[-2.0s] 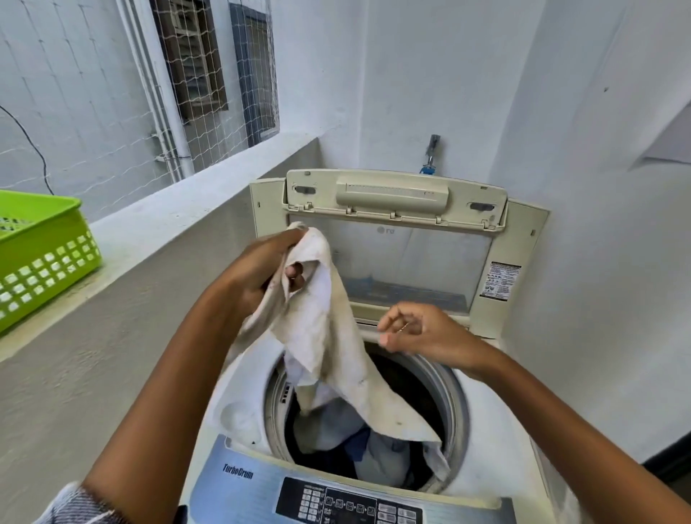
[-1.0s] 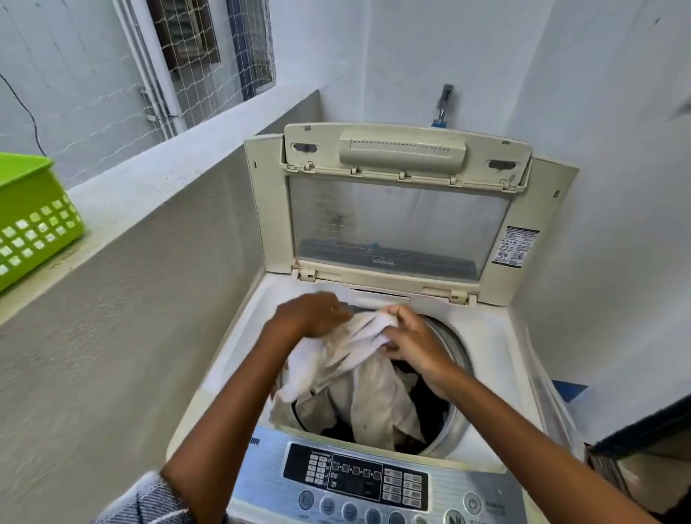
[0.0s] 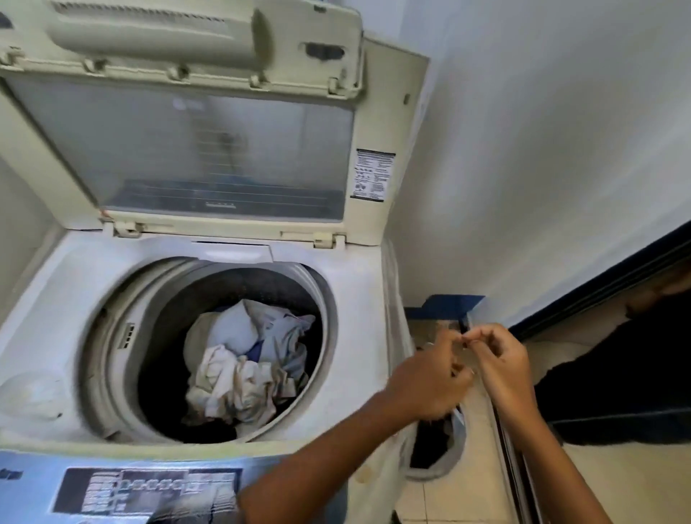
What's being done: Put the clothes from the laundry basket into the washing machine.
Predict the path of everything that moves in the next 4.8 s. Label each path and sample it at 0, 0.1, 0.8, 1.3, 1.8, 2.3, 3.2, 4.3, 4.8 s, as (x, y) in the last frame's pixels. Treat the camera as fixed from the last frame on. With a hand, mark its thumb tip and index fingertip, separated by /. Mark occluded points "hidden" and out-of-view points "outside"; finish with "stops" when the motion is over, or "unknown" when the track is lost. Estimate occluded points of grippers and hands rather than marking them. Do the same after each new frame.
black trousers: (432, 441) (432, 441) (432, 441) (422, 394) (483, 364) (613, 349) (172, 104) outside outside
left hand: (474, 364)/(470, 337) (504, 373)/(492, 345) (412, 406)/(404, 399) (388, 433)/(386, 424) (424, 379)/(411, 375) (448, 326)/(466, 344) unknown
right hand: (470, 340)/(461, 341) (491, 349)/(484, 350) (411, 406)/(411, 405) (383, 430)/(388, 415) (438, 409)/(436, 407) (558, 332)/(538, 334) (252, 78)/(208, 28) unknown

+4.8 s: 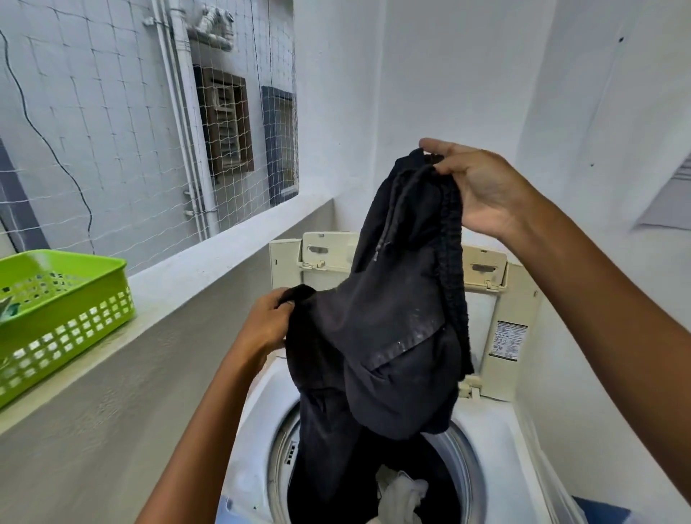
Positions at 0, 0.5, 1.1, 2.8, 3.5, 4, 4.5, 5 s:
black trousers: (383, 330) (431, 378) (451, 367) hidden (414, 514) stops
left hand: (290, 298)/(308, 288) (355, 215)/(371, 211) (423, 373)/(433, 378) unknown
right hand: (428, 171)/(413, 144) (415, 186)/(377, 173) (518, 136)/(509, 138) unknown

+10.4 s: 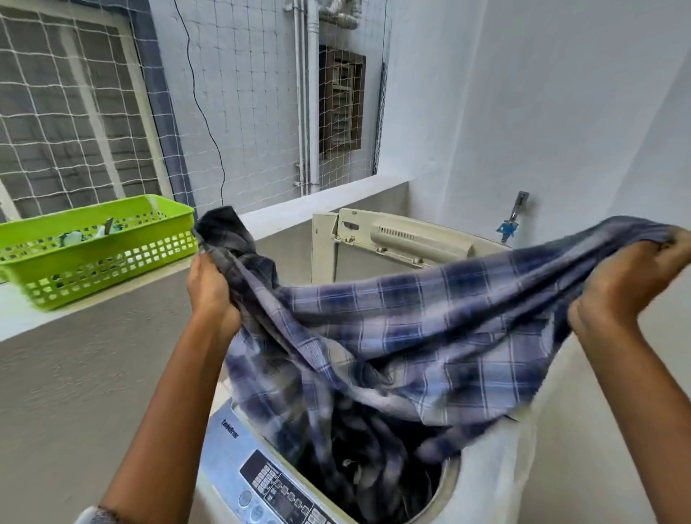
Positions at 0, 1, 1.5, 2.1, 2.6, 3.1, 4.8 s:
blue plaid shirt: (389, 346) (347, 340) (381, 336) (359, 325) (364, 459) (391, 467) (391, 467)
left hand: (213, 242)/(226, 238) (332, 173)/(356, 184) (360, 190)/(372, 181) (364, 248)/(360, 212) (336, 452)/(333, 426) outside/(545, 521) unknown
right hand: (658, 244)/(655, 242) (384, 293)/(383, 293) (395, 125)/(400, 99) (375, 193)/(379, 166) (402, 459)/(399, 466) (553, 518)/(539, 518) outside

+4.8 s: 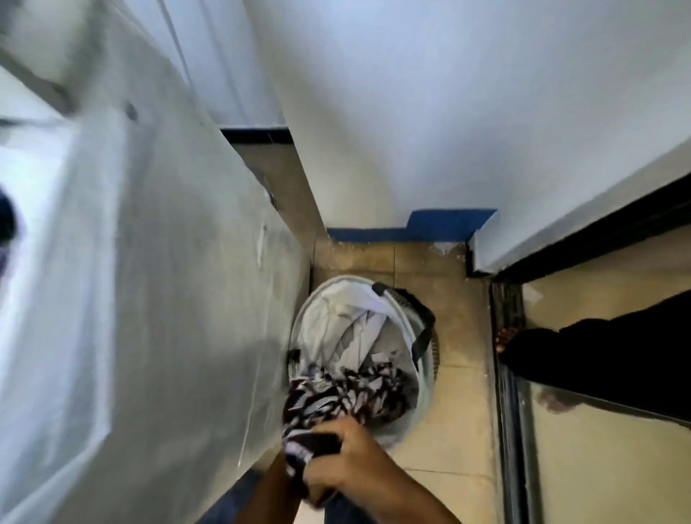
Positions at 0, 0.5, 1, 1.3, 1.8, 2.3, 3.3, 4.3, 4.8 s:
black and white leaf-print pants: (335, 405) (303, 392) hidden hidden hidden hidden hidden hidden (13, 327)
right hand: (297, 488)/(289, 490) (406, 338)/(393, 307) unknown

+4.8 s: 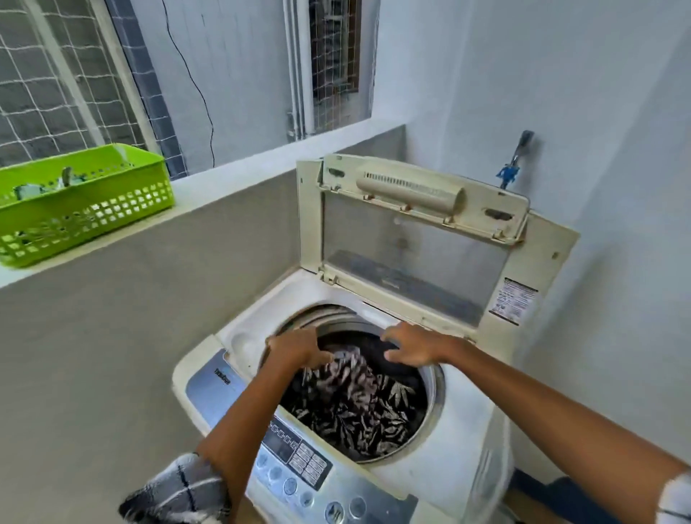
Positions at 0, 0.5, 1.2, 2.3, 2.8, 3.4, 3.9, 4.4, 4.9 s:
white towel: hidden hidden outside outside (519, 511) (502, 402) (389, 328) (380, 283) (367, 320)
left hand: (335, 356)/(310, 329) (458, 406)/(462, 397) outside outside unknown
right hand: (385, 355)/(384, 340) (484, 403)/(476, 399) outside outside unknown

